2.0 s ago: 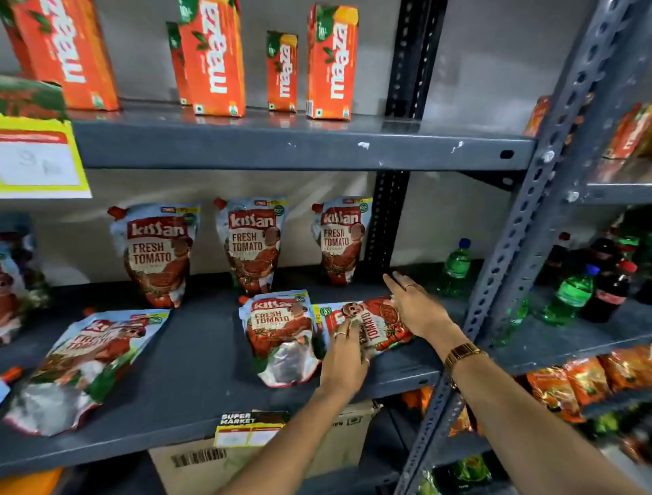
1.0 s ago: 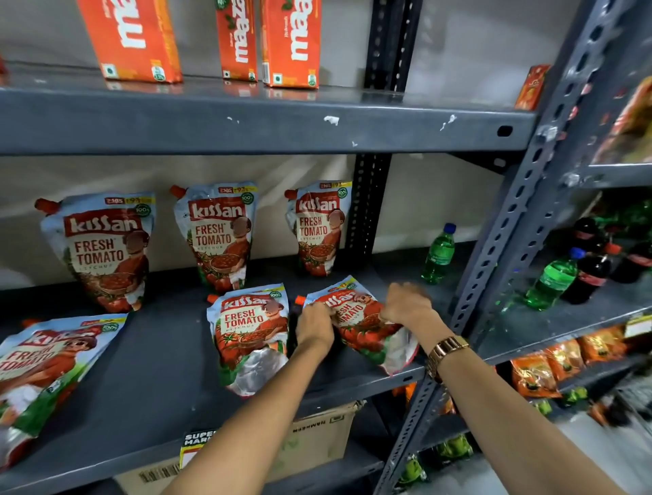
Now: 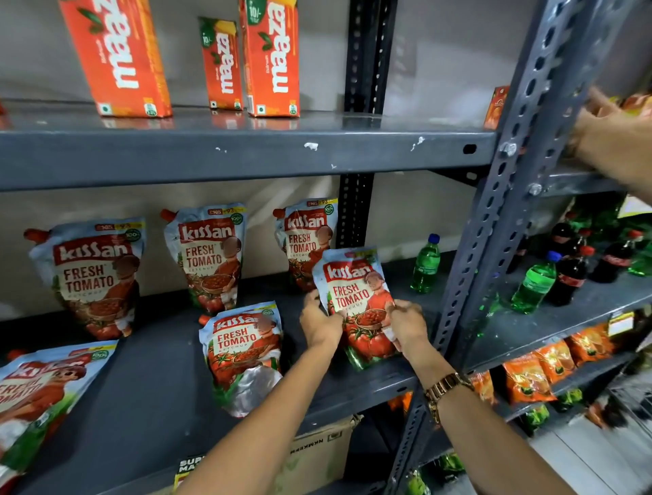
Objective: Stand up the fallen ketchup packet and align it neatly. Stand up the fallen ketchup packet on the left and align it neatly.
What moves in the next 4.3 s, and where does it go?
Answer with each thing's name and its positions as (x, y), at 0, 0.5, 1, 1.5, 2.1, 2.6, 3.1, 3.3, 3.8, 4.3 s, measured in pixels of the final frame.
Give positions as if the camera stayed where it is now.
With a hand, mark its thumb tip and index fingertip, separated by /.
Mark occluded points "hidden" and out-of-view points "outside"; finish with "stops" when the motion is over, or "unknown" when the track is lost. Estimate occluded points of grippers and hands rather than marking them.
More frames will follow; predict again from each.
large Kissan ketchup pouch: (357, 304) (371, 295) (380, 296) stops
large Kissan ketchup pouch: (242, 355) (242, 355) (242, 355) (242, 355) (249, 358) (249, 358) (266, 306) stops
left hand: (344, 314)/(323, 294) (349, 310)/(333, 283) (352, 312)/(341, 290) (272, 319)/(265, 303) (227, 348)/(214, 331) (224, 351)/(215, 346) (236, 313)/(231, 298) (239, 316)/(234, 303) (204, 331)/(193, 323) (55, 414)/(51, 400)
right hand: (388, 307)/(381, 313) (395, 309)/(391, 300) (401, 321)/(404, 313) (355, 321)/(358, 312) (288, 326)/(291, 321) (274, 340)/(278, 342) (294, 310)/(295, 298) (293, 312)/(298, 299) (294, 335)/(299, 326) (205, 384)/(209, 369)

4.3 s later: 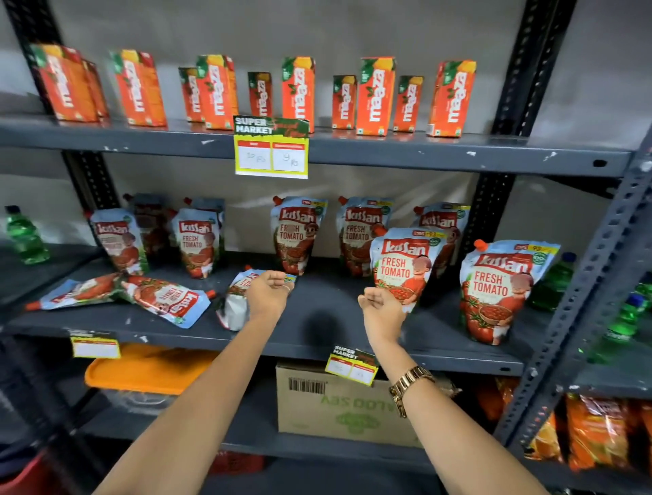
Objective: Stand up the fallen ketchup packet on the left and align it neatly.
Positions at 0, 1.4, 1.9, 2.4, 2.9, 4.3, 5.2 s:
large Kissan ketchup pouch: (242, 298) (260, 269) stops
left hand: (288, 288)/(287, 281) (241, 301)/(241, 280) (239, 294)/(236, 269) (202, 302)/(200, 291) (139, 309)/(137, 302) (130, 306)/(110, 316) (115, 301)/(126, 292)
right hand: (363, 298)/(365, 292) (260, 294)/(261, 278) (263, 290)/(272, 275) (251, 298)/(257, 303) (210, 312)/(209, 306) (193, 305)/(210, 295) (161, 285)/(173, 275)

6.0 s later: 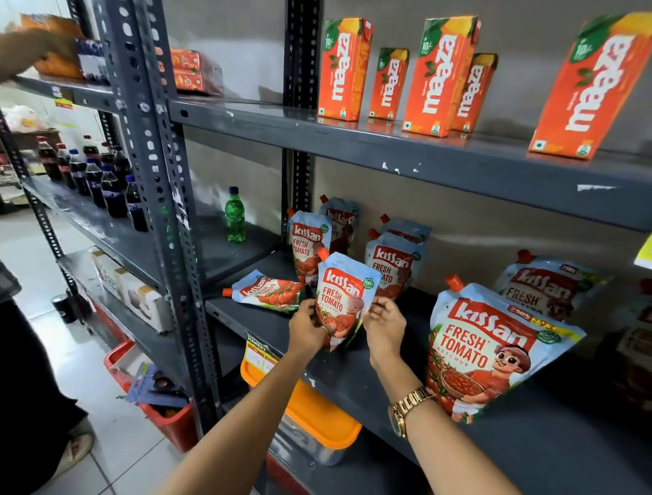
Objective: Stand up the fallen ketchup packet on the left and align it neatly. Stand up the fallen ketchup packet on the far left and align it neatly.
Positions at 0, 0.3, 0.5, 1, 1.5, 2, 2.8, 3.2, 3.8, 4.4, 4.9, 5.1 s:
small Kissan ketchup pouch: (268, 292) (268, 292) (268, 292) (268, 292) (265, 289) (255, 302) (260, 266) (264, 268) (277, 277) (271, 279) stops
left hand: (333, 326)/(316, 304) (329, 328)/(309, 308) (306, 323)/(293, 309) (265, 309)/(255, 304) (258, 301)/(256, 305) (245, 298)/(236, 298) (239, 275)/(237, 272) (240, 277)/(244, 279) (252, 286)/(254, 290) (262, 301)/(267, 314) (324, 309)/(319, 306) (326, 313)/(321, 309)
right hand: (362, 313)/(366, 302) (363, 312)/(376, 298) (358, 301)/(370, 296) (312, 298)/(310, 276) (295, 289)/(305, 279) (258, 299)/(268, 305) (255, 304)/(270, 288) (256, 305)/(269, 296) (271, 319)/(286, 304) (334, 323)/(341, 313) (334, 335)/(351, 328) (337, 337)/(351, 328)

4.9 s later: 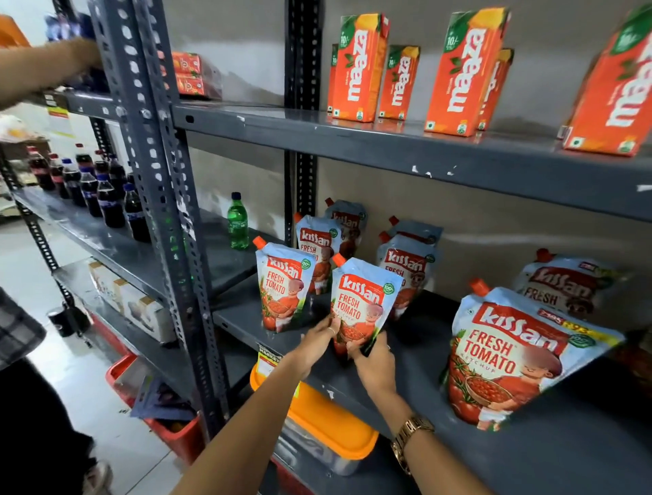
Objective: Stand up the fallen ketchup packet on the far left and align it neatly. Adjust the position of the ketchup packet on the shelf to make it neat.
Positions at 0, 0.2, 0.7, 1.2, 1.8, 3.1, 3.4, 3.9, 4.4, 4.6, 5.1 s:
large Kissan ketchup pouch: (514, 355) (514, 355) (514, 355) (514, 355) (495, 352) (568, 403) stops
small Kissan ketchup pouch: (360, 306) (361, 306) (369, 320) stops
left hand: (338, 316)/(331, 313) (340, 321)/(334, 316) (344, 342)/(339, 334) (374, 351)/(373, 367) (474, 404)/(452, 361) (610, 456)/(611, 436) outside outside outside outside outside
right hand: (350, 344)/(366, 334) (354, 345)/(366, 335) (361, 367)/(372, 352) (461, 379)/(464, 372) (497, 401)/(516, 393) outside outside outside outside outside outside

